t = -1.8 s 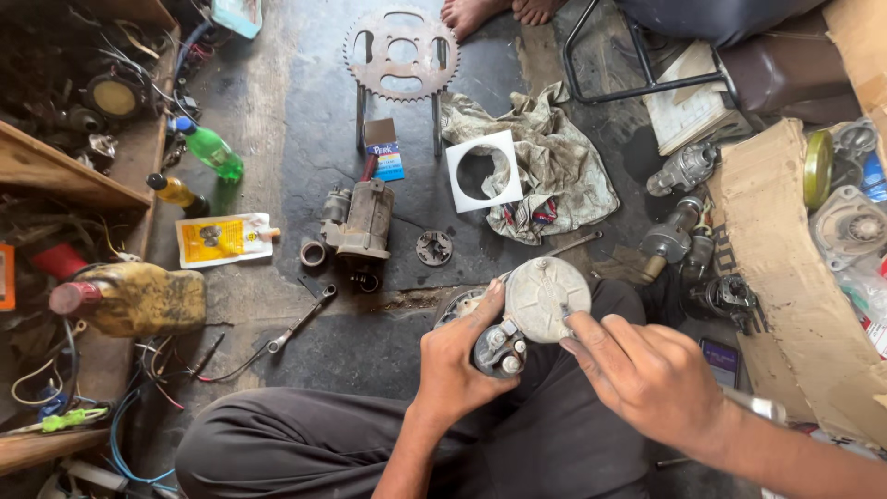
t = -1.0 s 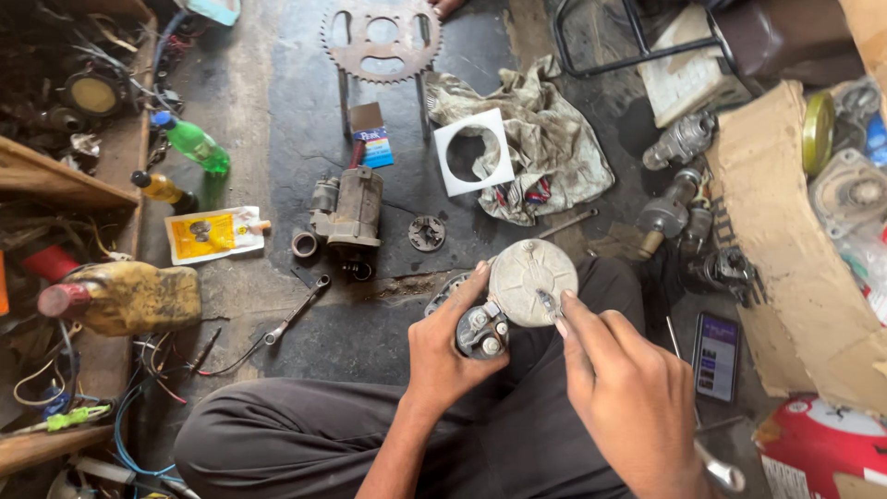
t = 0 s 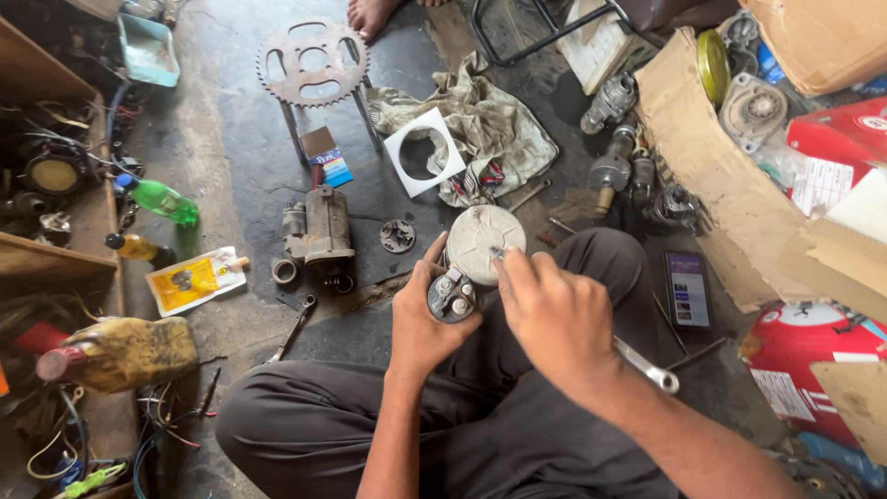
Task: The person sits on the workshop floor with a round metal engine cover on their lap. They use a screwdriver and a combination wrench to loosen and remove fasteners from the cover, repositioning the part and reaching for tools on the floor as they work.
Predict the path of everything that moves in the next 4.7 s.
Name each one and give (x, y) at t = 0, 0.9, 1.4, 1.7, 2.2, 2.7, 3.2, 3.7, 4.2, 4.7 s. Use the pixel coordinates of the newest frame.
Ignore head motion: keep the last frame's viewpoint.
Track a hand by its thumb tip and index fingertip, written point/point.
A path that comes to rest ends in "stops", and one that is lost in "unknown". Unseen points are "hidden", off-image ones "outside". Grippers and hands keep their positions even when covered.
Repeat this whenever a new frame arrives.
starter motor with round metal cover: (477, 255) (479, 248) (481, 242) (487, 242) (424, 313) (368, 344) (362, 349) (371, 325) (368, 322) (354, 336)
long silver wrench: (631, 358) (653, 210) hidden hidden hidden hidden (513, 364) (499, 362) (466, 325) (430, 284)
left hand: (478, 304)/(447, 277) (491, 296)/(452, 268) (488, 293)/(444, 241) (495, 293)/(446, 230) (434, 363)/(387, 325) (379, 385)/(332, 368) (386, 385)/(292, 356) (371, 345)/(311, 308) (375, 351)/(319, 309) (401, 363)/(304, 310)
right hand: (502, 263)/(518, 257) (521, 265)/(514, 243) (490, 181)/(505, 158) (437, 249)/(424, 234) (369, 308)/(354, 299) (414, 242)/(419, 228) (387, 387)/(377, 370) (369, 369)/(390, 371) (361, 375)/(381, 372) (354, 364)/(348, 355)

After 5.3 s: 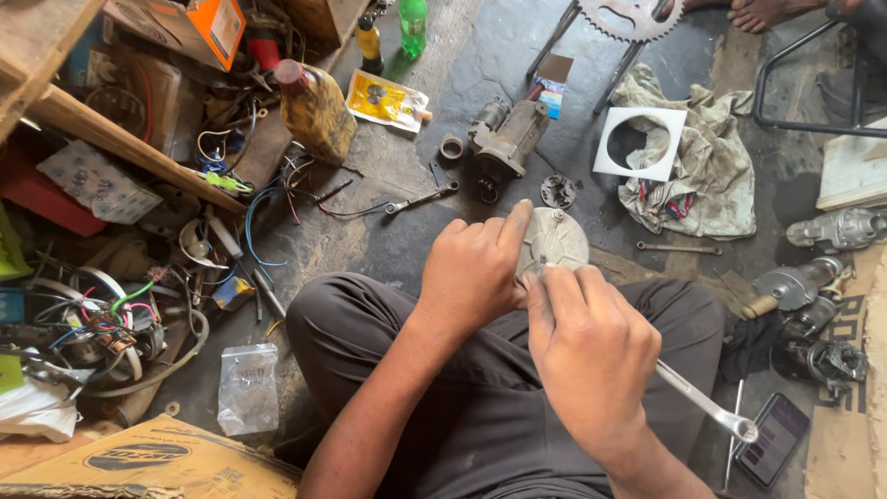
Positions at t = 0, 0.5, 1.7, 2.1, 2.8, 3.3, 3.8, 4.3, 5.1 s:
starter motor with round metal cover: (547, 247) (547, 246) (529, 223) (533, 230) (535, 233) (544, 245) (545, 244) (536, 234) (528, 227)
long silver wrench: (672, 378) (642, 408) (617, 372) (648, 414) (639, 420) (620, 442) (595, 435) (613, 422) (675, 214)
left hand: (533, 287)/(523, 201) (527, 275)/(520, 201) (520, 241)/(505, 188) (525, 267)/(509, 185) (535, 262)/(509, 190) (545, 266)/(521, 195) (538, 262)/(520, 192) (534, 251)/(508, 196) (532, 286)/(504, 201)
right hand: (534, 289)/(550, 286) (523, 283)/(551, 298) (518, 286)/(530, 251) (528, 292)/(527, 253) (535, 297)/(541, 254) (531, 329)/(547, 262) (524, 324)/(547, 257) (525, 299)/(536, 252) (538, 276)/(521, 253)

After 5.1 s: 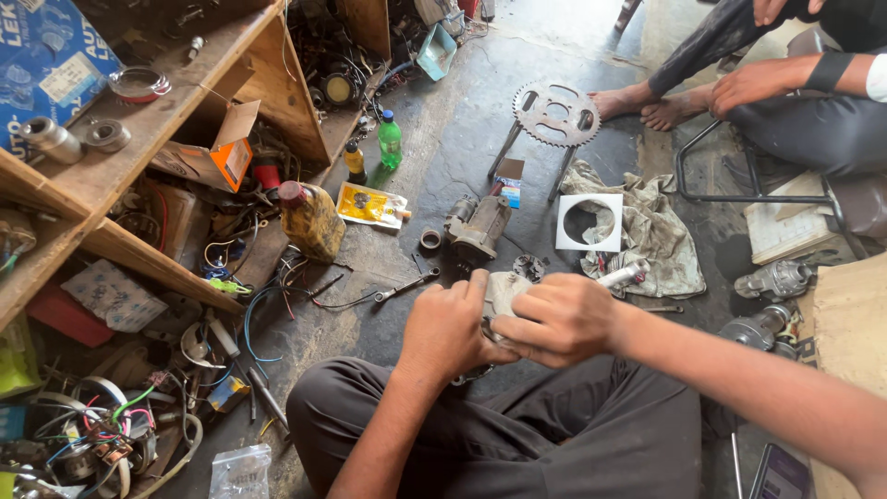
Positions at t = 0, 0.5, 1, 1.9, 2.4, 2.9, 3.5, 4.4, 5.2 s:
long silver wrench: (613, 279) (638, 373) (606, 418) (630, 329) (587, 465) (614, 287) (631, 424) (612, 366) (627, 412)
left hand: (513, 353)/(479, 281) (508, 337)/(474, 268) (495, 323)/(480, 278) (518, 354)/(477, 280) (506, 320)/(482, 281) (518, 355)/(490, 282) (506, 342)/(489, 280) (504, 339)/(490, 284) (509, 347)/(487, 278)
right hand: (515, 342)/(497, 323) (499, 331)/(496, 307) (501, 345)/(506, 319) (511, 329)/(508, 307) (506, 371)/(514, 310) (503, 345)/(504, 330) (504, 359)/(508, 322) (499, 351)/(508, 337) (500, 358)/(499, 332)

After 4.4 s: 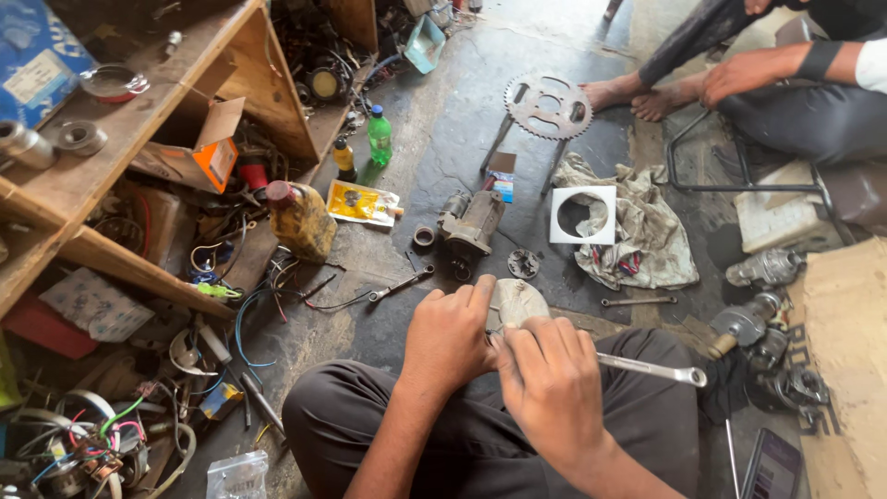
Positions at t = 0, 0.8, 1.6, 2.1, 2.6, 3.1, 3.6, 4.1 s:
long silver wrench: (615, 363) (631, 410) (655, 426) (629, 395) (633, 294) (619, 407) (589, 272) (625, 408)
left hand: (503, 337)/(488, 282) (508, 345)/(484, 276) (510, 346)/(483, 276) (486, 332)/(486, 274) (501, 343)/(486, 276) (491, 334)/(486, 278) (498, 337)/(490, 275) (500, 336)/(490, 281)
right hand: (500, 351)/(509, 336) (502, 358)/(500, 332) (529, 373)/(504, 337) (494, 338)/(515, 343) (509, 339)/(524, 337) (492, 339)/(515, 347) (506, 337)/(536, 337) (499, 343)/(520, 351)

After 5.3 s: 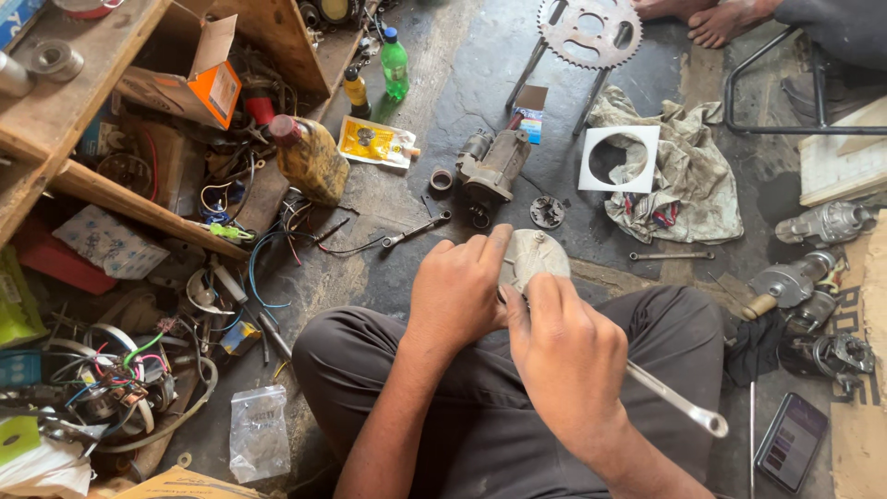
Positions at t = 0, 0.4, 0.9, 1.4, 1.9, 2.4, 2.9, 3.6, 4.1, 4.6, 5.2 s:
starter motor with round metal cover: (529, 262) (520, 263) (528, 262) (525, 264) (527, 279) (519, 279) (519, 273) (521, 271) (525, 273) (519, 278) (512, 283)
long silver wrench: (642, 377) (618, 227) (561, 316) (573, 318) (610, 289) (593, 294) (595, 303) (607, 341) (573, 244) (630, 240) (580, 445)
left hand: (522, 299)/(504, 225) (543, 325)/(503, 230) (533, 322)/(503, 227) (533, 312)/(522, 236) (510, 325)/(522, 292) (512, 319)/(513, 300) (545, 311)/(543, 290) (541, 314)/(546, 296) (533, 314)/(541, 272) (511, 324)/(457, 242) (505, 324)/(462, 246)
right hand: (505, 297)/(535, 310) (531, 299)/(537, 281) (518, 308)/(525, 289) (530, 312)/(523, 294) (579, 262)/(565, 252) (566, 259)/(559, 249) (566, 266)/(565, 255) (565, 319)/(569, 298) (559, 240)/(559, 232) (591, 221)/(604, 212) (593, 430)/(559, 461)

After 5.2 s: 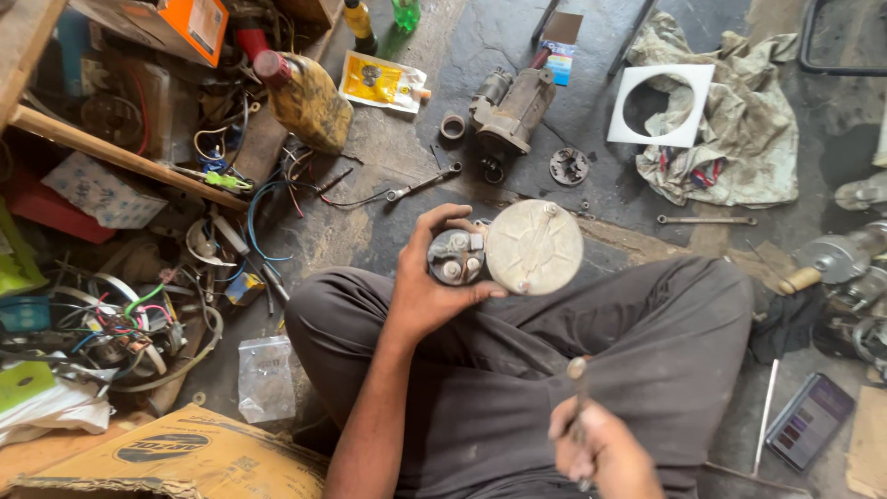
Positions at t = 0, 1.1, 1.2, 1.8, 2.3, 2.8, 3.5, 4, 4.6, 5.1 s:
starter motor with round metal cover: (516, 249) (523, 246) (522, 245) (525, 246) (534, 232) (525, 248) (520, 241) (522, 225) (521, 222) (511, 238)
long silver wrench: (579, 416) (472, 368) (457, 355) (440, 331) (491, 338) (464, 357) (493, 356) (540, 348) (589, 347) (647, 274)
left hand: (505, 294)/(461, 206) (511, 286)/(476, 227) (512, 287)/(477, 228) (500, 290)/(478, 230) (514, 283)/(487, 228) (500, 293)/(480, 241) (496, 292)/(477, 241) (515, 281)/(484, 244) (512, 281)/(483, 246) (484, 291)/(466, 248)
right hand: (595, 403)/(557, 429) (499, 338)/(468, 352) (496, 331)/(464, 336) (492, 305)/(448, 314) (530, 289)/(504, 318) (509, 312)/(484, 351) (498, 321)/(489, 357) (568, 314)/(539, 335) (574, 298)/(584, 346) (632, 273)/(659, 275)

